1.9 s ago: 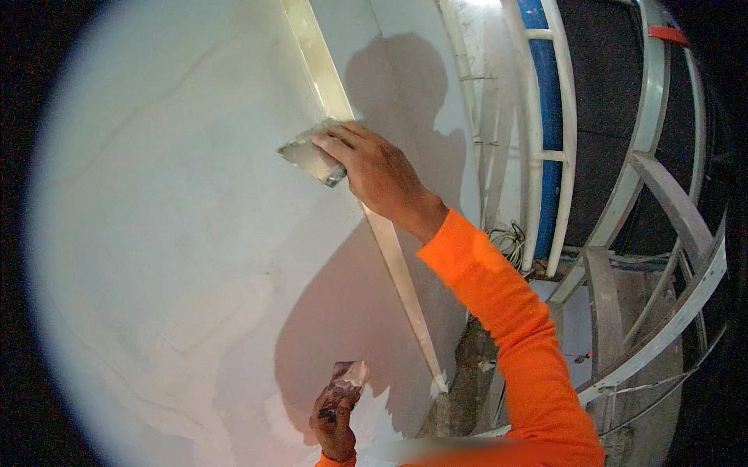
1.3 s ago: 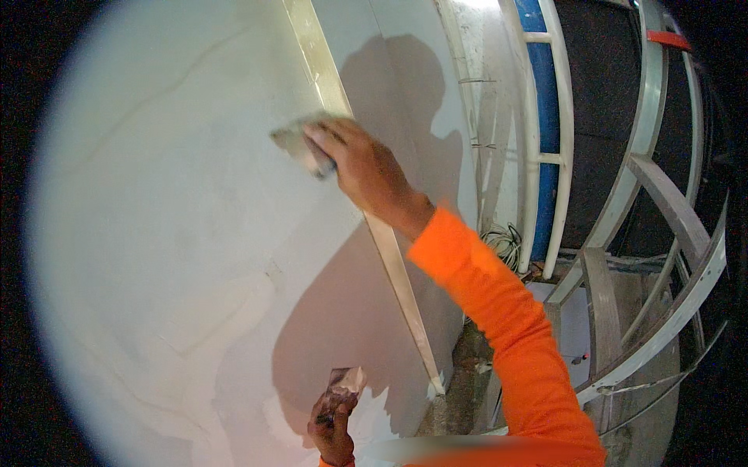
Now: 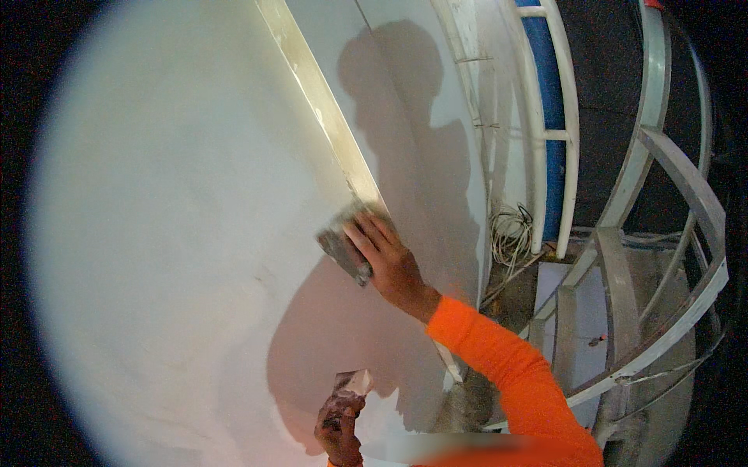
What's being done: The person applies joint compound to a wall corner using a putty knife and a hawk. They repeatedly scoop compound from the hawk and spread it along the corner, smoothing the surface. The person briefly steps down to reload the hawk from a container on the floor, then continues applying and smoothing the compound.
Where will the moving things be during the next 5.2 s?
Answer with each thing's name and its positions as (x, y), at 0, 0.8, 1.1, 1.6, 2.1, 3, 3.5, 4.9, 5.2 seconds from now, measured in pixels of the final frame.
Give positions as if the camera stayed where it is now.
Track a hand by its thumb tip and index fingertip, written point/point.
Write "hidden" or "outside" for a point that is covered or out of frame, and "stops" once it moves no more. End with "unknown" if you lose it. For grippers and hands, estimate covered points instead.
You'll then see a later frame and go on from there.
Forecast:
wide metal putty scraper: (349, 243) (277, 115) (323, 190) (358, 253) (392, 307) (445, 348) (424, 354) (356, 236) (360, 252)
narrow metal putty scraper: (348, 395) (348, 394) (349, 391) (345, 396) (352, 388) (370, 371) (387, 371) (369, 390) (366, 392)
left hand: (348, 406)/(343, 400) (351, 406)/(352, 403) (350, 405)/(352, 401) (351, 405)/(343, 402) (351, 398)/(344, 383) (368, 385)/(369, 378) (382, 390)/(385, 378) (370, 401)/(368, 392) (369, 403)/(365, 394)
right hand: (363, 254)/(348, 226) (309, 117)/(283, 94) (343, 198)/(319, 169) (363, 259)/(353, 233) (390, 314)/(387, 292) (452, 356)/(446, 340) (434, 357)/(427, 350) (375, 248)/(356, 225) (366, 255)/(352, 233)

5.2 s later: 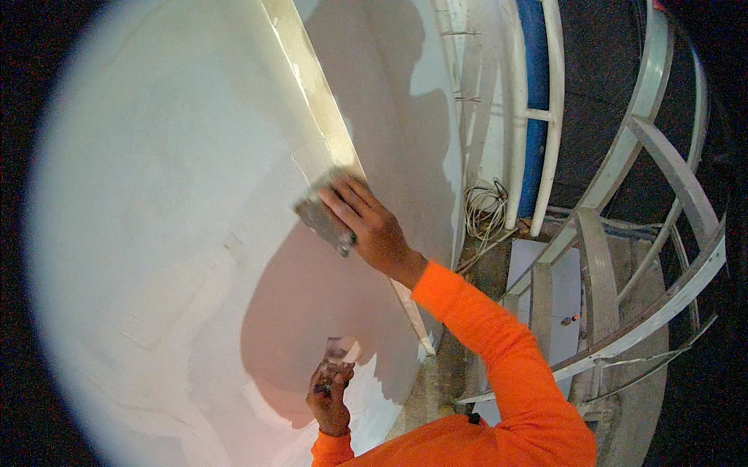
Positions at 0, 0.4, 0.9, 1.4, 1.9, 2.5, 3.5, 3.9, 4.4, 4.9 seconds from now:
wide metal putty scraper: (330, 211) (302, 170) (339, 230) (365, 274) (285, 149) (360, 268) (298, 151) (333, 214) (363, 260) (393, 296)
narrow metal putty scraper: (337, 362) (338, 363) (336, 370) (332, 373) (335, 370) (331, 376) (333, 377) (333, 379) (333, 379) (336, 368)
left hand: (339, 374)/(336, 364) (340, 374)/(340, 365) (340, 378)/(345, 378) (335, 380)/(340, 381) (336, 380)/(333, 373) (333, 386)/(336, 383) (331, 385)/(339, 386) (335, 388)/(336, 385) (334, 390)/(334, 387) (337, 379)/(331, 361)
right hand: (336, 215)/(322, 190) (318, 174)/(299, 148) (348, 236)/(335, 214) (369, 281)/(358, 264) (310, 157)/(289, 129) (370, 272)/(355, 255) (318, 158)/(295, 129) (342, 222)/(328, 200) (368, 265)/(354, 251) (391, 307)/(385, 286)

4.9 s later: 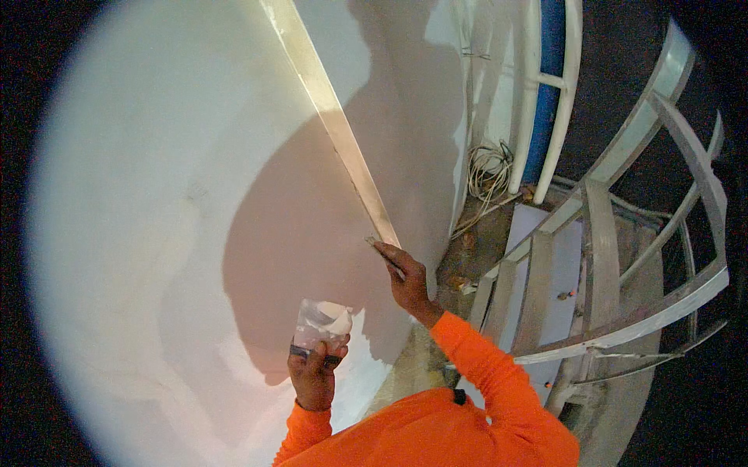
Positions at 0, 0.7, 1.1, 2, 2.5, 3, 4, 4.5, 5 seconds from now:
wide metal putty scraper: (385, 256) (348, 248) (389, 258) (383, 267) (328, 185) (327, 198) (331, 194) (273, 125) (315, 176)
narrow metal putty scraper: (320, 330) (326, 333) (336, 314) (333, 311) (339, 325) (330, 335) (324, 338) stops
left hand: (320, 343)/(317, 323) (324, 342)/(326, 325) (333, 330)/(331, 307) (337, 327)/(332, 310) (336, 340)/(334, 326) (330, 346)/(326, 335) (323, 351)/(320, 339) stops
right hand: (381, 267)/(376, 244) (363, 251)/(338, 234) (387, 283)/(378, 271) (392, 284)/(384, 271) (337, 194)/(323, 166) (336, 203)/(322, 178) (337, 204)/(325, 182) (290, 141)/(273, 112) (320, 185)/(307, 161)

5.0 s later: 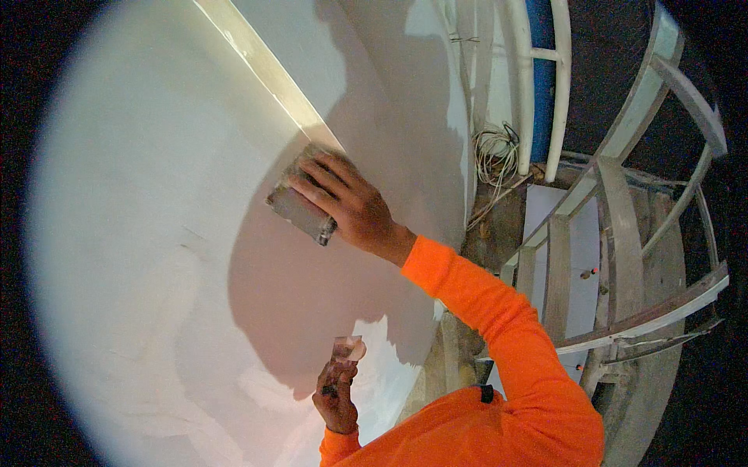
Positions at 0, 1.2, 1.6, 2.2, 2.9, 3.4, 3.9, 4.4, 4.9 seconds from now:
wide metal putty scraper: (306, 195) (422, 275) (406, 299) (327, 209) (346, 230) (352, 234) (331, 216) (367, 248) (346, 240)
narrow metal putty scraper: (344, 361) (341, 336) (360, 337) (349, 351) (344, 355) (345, 356) (345, 359) (338, 363) (343, 358)
left hand: (343, 372)/(341, 362) (338, 346)/(338, 339) (362, 351)/(357, 334) (347, 363)/(344, 351) (347, 364)/(342, 353) (349, 366)/(346, 358) (348, 370)/(345, 362) (344, 372)/(339, 365) (343, 367)/(344, 362)
right hand: (314, 203)/(295, 181) (413, 293)/(415, 274) (409, 301)/(401, 295) (341, 218)/(322, 200) (349, 231)/(329, 213) (355, 235)/(336, 216) (339, 225)/(321, 206) (370, 254)/(356, 240) (347, 247)/(334, 228)

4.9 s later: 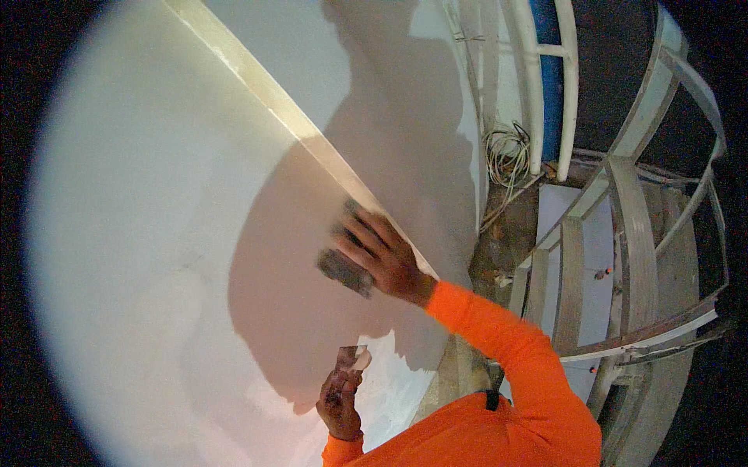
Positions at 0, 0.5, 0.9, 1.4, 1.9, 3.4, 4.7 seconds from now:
wide metal putty scraper: (349, 251) (270, 174) (340, 228) (379, 258) (394, 272) (423, 312) (386, 270)
narrow metal putty scraper: (349, 368) (347, 370) (347, 372) (345, 373) (343, 372) (361, 345) (355, 374)
left hand: (349, 377)/(351, 372) (348, 381)/(350, 377) (350, 383)/(351, 379) (346, 384)/(347, 380) (346, 382)/(349, 382) (362, 360)/(360, 349) (357, 385)/(354, 376)
right hand: (352, 258)/(337, 240) (281, 183)/(258, 153) (345, 237)/(326, 216) (381, 265)/(365, 250) (393, 279)/(381, 266) (425, 320)/(422, 306) (394, 274)/(374, 264)

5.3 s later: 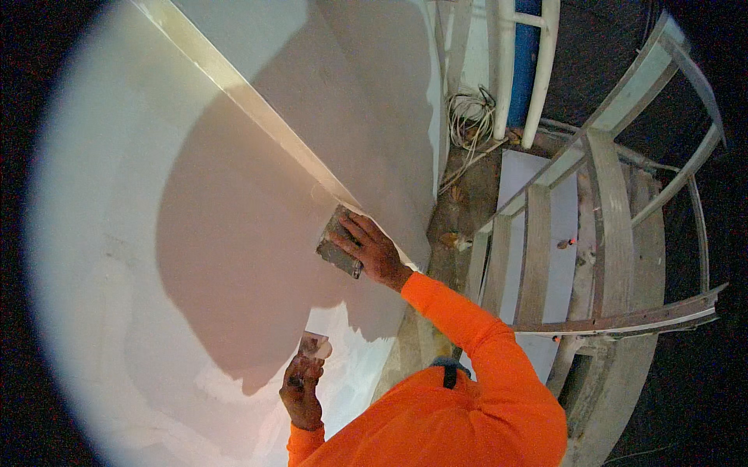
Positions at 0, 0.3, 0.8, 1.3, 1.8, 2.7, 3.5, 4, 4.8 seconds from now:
wide metal putty scraper: (342, 242) (314, 223) (308, 220) (338, 236) (368, 255) (324, 228) (370, 257) hidden (110, 92)
right hand: (346, 245)/(325, 234) (326, 229)/(304, 219) (322, 228)/(299, 217) (344, 243)/(324, 231) (363, 262)/(351, 248) (329, 236)/(308, 219) (368, 267)/(356, 250) unknown

